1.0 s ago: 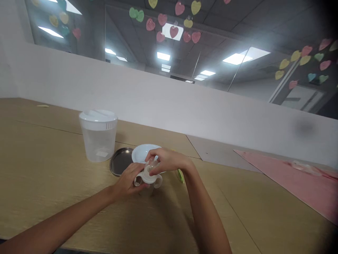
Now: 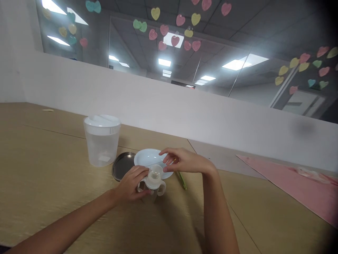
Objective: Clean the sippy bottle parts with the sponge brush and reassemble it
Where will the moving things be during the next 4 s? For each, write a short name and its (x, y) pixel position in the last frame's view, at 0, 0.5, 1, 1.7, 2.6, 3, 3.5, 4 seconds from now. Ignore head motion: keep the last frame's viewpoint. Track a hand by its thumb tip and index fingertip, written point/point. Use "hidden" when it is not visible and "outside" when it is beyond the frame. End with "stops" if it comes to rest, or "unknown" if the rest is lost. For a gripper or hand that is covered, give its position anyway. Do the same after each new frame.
right hand: (163, 169)/(159, 156) (156, 183)/(149, 161) (155, 182)/(149, 168) (156, 180)/(149, 169) stops

